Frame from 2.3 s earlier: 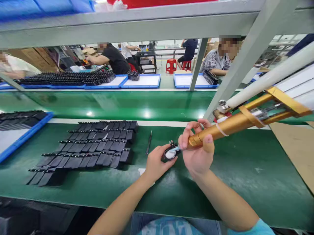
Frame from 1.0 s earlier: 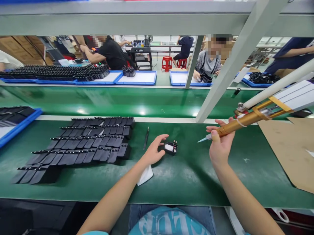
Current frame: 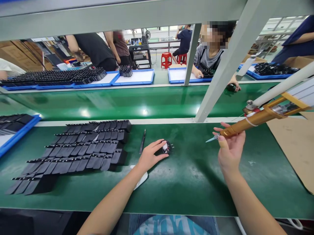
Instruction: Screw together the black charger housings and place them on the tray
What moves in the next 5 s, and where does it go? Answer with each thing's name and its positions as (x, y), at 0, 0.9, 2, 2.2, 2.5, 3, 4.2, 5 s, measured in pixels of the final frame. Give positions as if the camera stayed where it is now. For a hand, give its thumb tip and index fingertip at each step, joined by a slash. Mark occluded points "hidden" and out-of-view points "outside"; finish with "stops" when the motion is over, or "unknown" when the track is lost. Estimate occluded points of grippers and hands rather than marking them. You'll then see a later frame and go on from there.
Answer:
gold glue dispenser with blue nozzle: (263, 116) (261, 117) (263, 116) (263, 116) (263, 116) (264, 116) (255, 120) (256, 117)
black charger housing: (164, 148) (164, 148) (164, 150) (164, 150) (163, 152) (164, 161) (164, 155) hidden
left hand: (167, 155)/(167, 143) (163, 151)/(166, 140) (161, 152)/(165, 146) (161, 153)/(166, 148) (164, 158)/(167, 143) (169, 172)/(172, 148) (168, 156)/(171, 151) (171, 160)/(177, 160)

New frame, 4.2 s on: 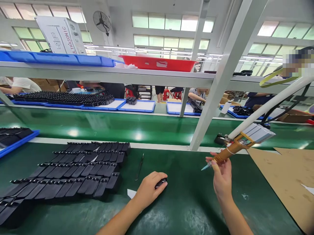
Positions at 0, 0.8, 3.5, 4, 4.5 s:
gold glue dispenser with blue nozzle: (234, 149) (234, 147) hidden hidden (222, 156)
black charger housing: (161, 182) hidden (22, 216) (29, 203) (23, 207)
left hand: (165, 183)/(168, 178) (168, 187)/(174, 189) (41, 212)/(31, 193) (39, 211)/(45, 184) (31, 209)/(31, 186)

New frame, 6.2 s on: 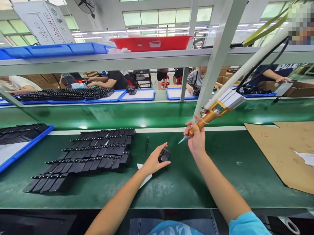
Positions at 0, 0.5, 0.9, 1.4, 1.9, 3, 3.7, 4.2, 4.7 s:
gold glue dispenser with blue nozzle: (210, 116) (202, 115) (202, 116) (202, 115) (204, 115) (204, 116) (205, 119) (204, 117) (203, 116)
black charger housing: (165, 155) (167, 156) (171, 155) (169, 153) (162, 147) (156, 145) (163, 148) (160, 145) (162, 150)
left hand: (169, 163)/(168, 144) (168, 158)/(168, 152) (177, 170)/(169, 148) (168, 162)/(171, 151) (166, 155)/(164, 148) (164, 153)/(162, 144) (171, 157)/(167, 144) (168, 155)/(164, 143) (165, 159)/(166, 148)
right hand: (193, 122)/(195, 116) (184, 121)/(185, 119) (183, 122)/(184, 119) (184, 122)/(184, 119) (182, 123)/(184, 119) (181, 127)/(183, 120) (178, 132)/(180, 128) (180, 131)/(182, 122) (182, 126)/(185, 118)

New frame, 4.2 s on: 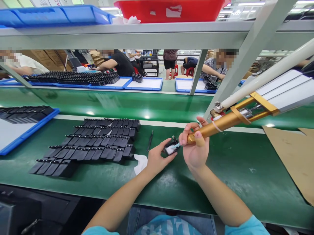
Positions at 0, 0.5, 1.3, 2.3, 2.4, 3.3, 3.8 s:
gold glue dispenser with blue nozzle: (233, 118) (229, 115) (226, 114) (226, 112) stops
black charger housing: (171, 148) (169, 151) (171, 152) (174, 156) (173, 157) (172, 155) (170, 154)
left hand: (174, 153)/(170, 140) (170, 156)/(172, 145) (175, 155)/(176, 148) (176, 157)/(179, 151) (174, 157)/(178, 151) (176, 159)/(177, 150) (175, 154)/(174, 145)
right hand: (196, 132)/(199, 121) (198, 125)/(202, 115) (200, 121)/(205, 112) (201, 119)/(204, 112) stops

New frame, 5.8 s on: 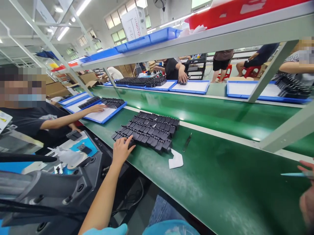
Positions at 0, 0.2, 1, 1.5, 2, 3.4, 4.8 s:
left hand: (134, 144)/(132, 135) (134, 142)/(130, 133) (217, 171)/(225, 168) (215, 171)/(223, 168) (215, 170)/(222, 168) (215, 170)/(222, 168) (218, 168)/(225, 170)

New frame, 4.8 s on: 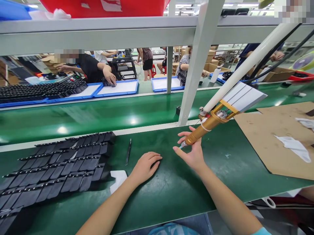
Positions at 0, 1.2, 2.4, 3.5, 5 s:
gold glue dispenser with blue nozzle: (212, 121) (217, 118) (213, 117) (203, 116) (191, 114)
black charger housing: (179, 110) (179, 110) (179, 110) (149, 166) (155, 170)
left hand: (158, 162)/(163, 159) (159, 163)/(163, 161) (150, 120)/(142, 112) (156, 160)/(160, 156) (153, 164)/(156, 158)
right hand: (174, 147)/(187, 130) (188, 136)/(194, 129) (189, 138)/(193, 129) (181, 127)/(188, 114) (168, 125)/(172, 116)

